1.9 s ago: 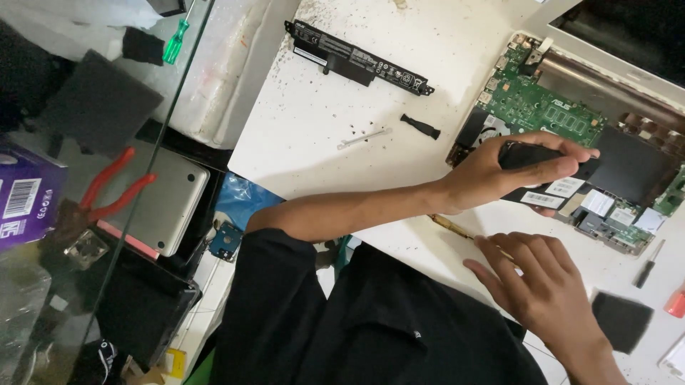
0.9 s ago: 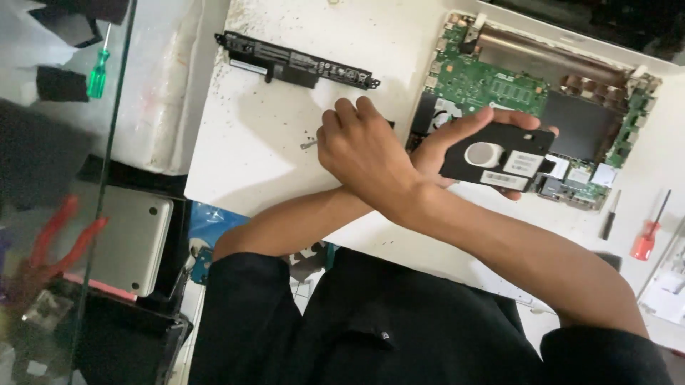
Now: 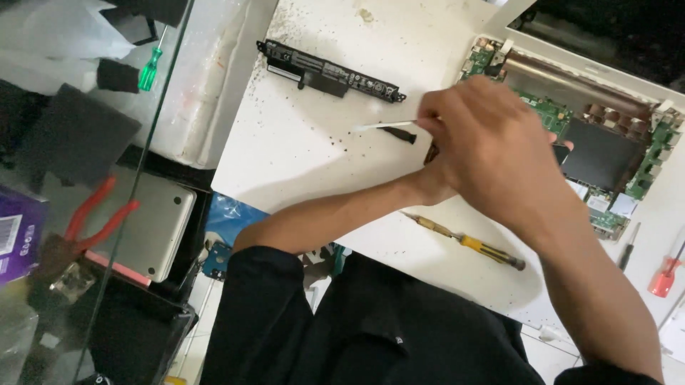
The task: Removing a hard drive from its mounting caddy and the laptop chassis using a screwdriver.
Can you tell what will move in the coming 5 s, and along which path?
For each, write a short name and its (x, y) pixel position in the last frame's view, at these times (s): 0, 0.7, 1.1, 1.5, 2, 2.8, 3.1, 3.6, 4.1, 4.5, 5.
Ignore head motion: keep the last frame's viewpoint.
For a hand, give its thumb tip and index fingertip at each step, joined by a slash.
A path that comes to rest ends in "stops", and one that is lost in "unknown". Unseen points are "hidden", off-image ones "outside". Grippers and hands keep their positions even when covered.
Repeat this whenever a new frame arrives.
black hard drive with white labels: (560, 154) (536, 197) (537, 197) (512, 186) (512, 178) (502, 208) (489, 207) (487, 209) (491, 202) (496, 200) (487, 208)
thin silver metal mounting bracket: (385, 125) (532, 189) (531, 172) (532, 159) (530, 173) (526, 196) (508, 211) (510, 206) (525, 190) (527, 186) (514, 204)
left hand: (494, 159)/(491, 132) (541, 218)/(586, 174) (540, 185)/(576, 165) (524, 136)/(561, 148) (517, 130)/(551, 143) (533, 189)/(517, 170) (537, 197)/(526, 178) (531, 202)/(517, 179) (537, 169)/(525, 161) (528, 159)/(520, 152) (533, 172)/(528, 165)
right hand: (417, 108)/(425, 117) (576, 201)/(585, 195) (569, 197)/(567, 184) (567, 172)/(555, 171) (563, 160)/(538, 159) (542, 233)/(545, 231) (514, 232)/(519, 224) (512, 233)/(519, 223) (531, 206)/(520, 207) (532, 197)/(532, 197) (525, 224)/(525, 212)

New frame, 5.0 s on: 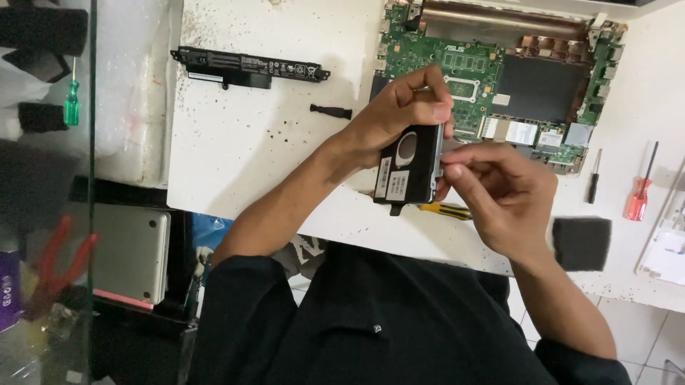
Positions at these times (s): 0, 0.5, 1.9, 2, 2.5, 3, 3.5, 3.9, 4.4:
black hard drive with white labels: (410, 163) (410, 169) (411, 159) (411, 157) (415, 155) (426, 151) (450, 154) (497, 146) (502, 145)
thin silver metal mounting bracket: (440, 152) (446, 148) (443, 146) (442, 148) (438, 148) (443, 145) (464, 151) (506, 147) (512, 147)
left hand: (445, 114)/(442, 107) (457, 120)/(453, 109) (441, 129)/(423, 108) (444, 125)/(429, 104) (442, 112)/(429, 106) (438, 110)/(429, 102) (467, 125)/(463, 110) (544, 161)/(521, 89) (543, 166)/(535, 95)
right hand: (447, 171)/(446, 158) (438, 169)/(445, 169) (443, 144)/(445, 145) (442, 147)/(446, 142) (444, 170)/(445, 147) (459, 173)/(457, 164) (483, 191)/(479, 187) (525, 195)/(522, 187) (520, 202)/(528, 194)

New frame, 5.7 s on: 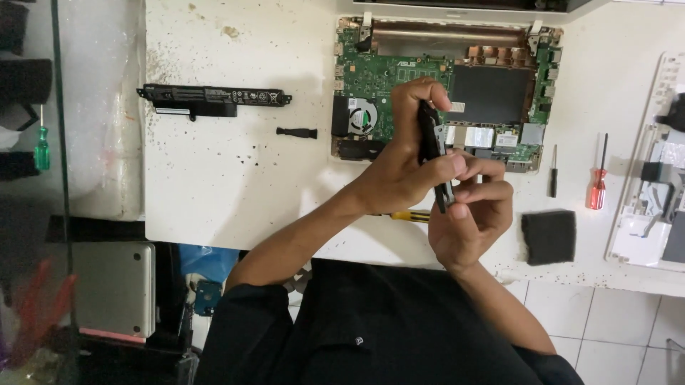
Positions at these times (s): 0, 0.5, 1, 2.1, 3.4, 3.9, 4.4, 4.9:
black hard drive with white labels: (435, 153) (437, 153) (437, 150) (452, 143) (451, 158) (451, 153) (447, 152) (451, 157)
thin silver metal mounting bracket: (443, 155) (446, 157) (446, 151) (464, 167) (482, 154) (466, 160) (462, 163) (464, 169)
left hand: (461, 159)/(445, 105) (458, 157)/(444, 105) (460, 153)/(446, 100) (473, 166)/(482, 52) (471, 177)/(468, 67) (468, 176)/(463, 76) (468, 174)/(457, 76) (476, 176)/(467, 82)
right hand: (459, 207)/(466, 200) (463, 207)/(468, 200) (463, 204)/(467, 197) (473, 199)/(473, 196) (480, 177)/(473, 171) (465, 181)/(472, 169) (466, 182)/(466, 176) (469, 180)/(466, 176)

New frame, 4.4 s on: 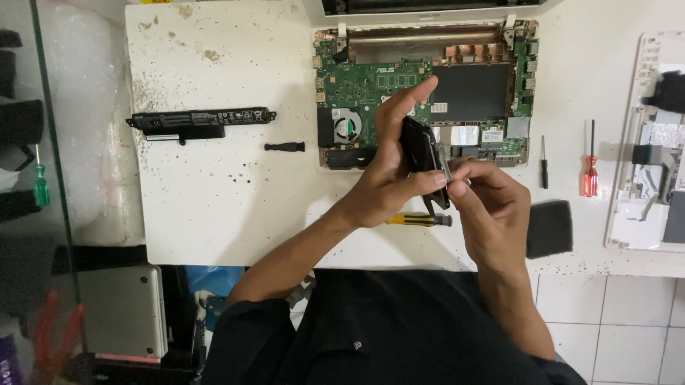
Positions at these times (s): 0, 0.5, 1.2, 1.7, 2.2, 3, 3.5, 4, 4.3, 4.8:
black hard drive with white labels: (425, 159) (429, 165) (430, 169) (430, 167) (432, 168) (450, 170) (452, 184) (443, 188) (438, 181) (435, 178)
thin silver metal mounting bracket: (444, 167) (443, 174) (448, 178) (445, 173) (448, 172) (460, 173) (464, 187) (450, 194) (447, 184) (444, 182)
left hand: (447, 179)/(426, 85) (455, 181)/(436, 91) (455, 187)/(433, 85) (452, 180)/(436, 87) (454, 183)/(438, 86) (472, 184)/(460, 87) (473, 201)/(466, 115) (467, 211)/(463, 110) (463, 203)/(454, 106) (458, 198)/(451, 104)
right hand: (450, 185)/(449, 179) (451, 184)/(448, 180) (450, 190)/(452, 183) (447, 191)/(451, 181) (443, 194)/(453, 186) (463, 198)/(467, 192) (460, 233)/(468, 227) (440, 236)/(450, 236) (441, 224)/(445, 224) (440, 222)/(443, 221)

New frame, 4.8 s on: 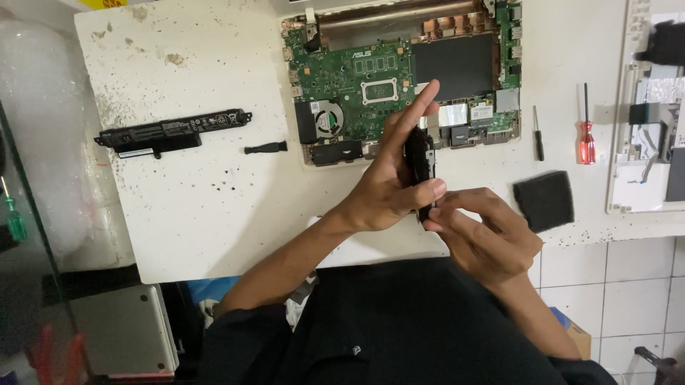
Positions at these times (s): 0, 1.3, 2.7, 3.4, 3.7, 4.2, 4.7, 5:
black hard drive with white labels: (422, 171) (420, 165) (301, 124) (326, 130) (332, 127) (341, 124) (342, 127) (349, 135)
thin silver metal mounting bracket: (431, 173) (430, 167) (319, 114) (346, 125) (351, 123) (361, 119) (367, 121) (374, 132)
yellow and black screwdriver: hidden hidden (516, 154) (504, 148) (499, 148) (496, 147) (490, 157) (488, 164)
left hand: (447, 190)/(430, 89) (449, 183)/(433, 83) (337, 135)/(278, 38) (364, 147)/(310, 53) (368, 142)/(314, 53) (372, 136)/(316, 52) (374, 135)/(324, 59) (379, 143)/(337, 70)
right hand: (432, 216)/(435, 215) (429, 210)/(433, 209) (531, 163)/(544, 148) (526, 162)/(540, 144) (519, 161)/(536, 145) (515, 161)/(533, 147) (509, 177)/(533, 161) (501, 188)/(533, 167)

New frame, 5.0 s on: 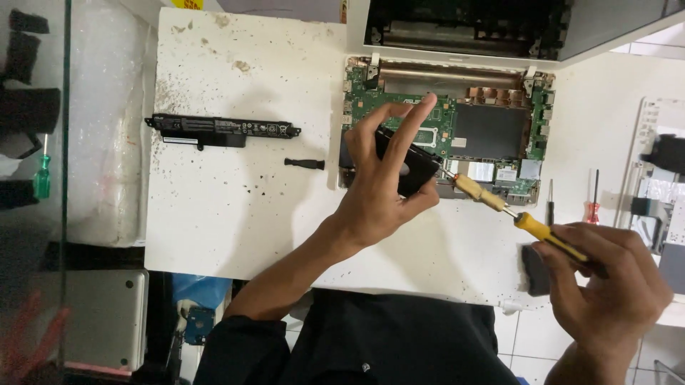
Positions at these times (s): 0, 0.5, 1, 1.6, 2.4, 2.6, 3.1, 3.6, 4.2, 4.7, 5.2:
black hard drive with white labels: (414, 167) (423, 171) (433, 177) (446, 185) (450, 191) (453, 193) (452, 198) (454, 198) (460, 205) stops
thin silver metal mounting bracket: (439, 169) (448, 171) (458, 181) (471, 184) (473, 192) (474, 194) (473, 198) (476, 197) hidden hidden hidden
yellow and black screwdriver: (521, 219) (525, 226) (534, 244) (547, 251) (544, 252) (548, 254) (554, 258) (548, 255) (526, 271) (519, 271) (520, 274)
left hand: (434, 179)/(428, 110) (440, 182)/(444, 120) (450, 191)/(464, 157) (469, 200)/(480, 170) (473, 205)/(479, 184) (475, 209)/(483, 182) (470, 215)/(487, 181) (473, 214)/(486, 188) (475, 217)/(500, 201) (470, 214)/(501, 202) (470, 216)/(496, 206)
right hand: (535, 243)/(569, 230) (543, 247)/(554, 232) (546, 254)/(561, 254) (565, 266)/(570, 263) (556, 280)/(565, 245) (560, 276)/(570, 258) (597, 325)/(563, 273) (552, 292)/(565, 259) (540, 270)/(509, 296) (529, 281)/(507, 285) (511, 290)/(518, 274)

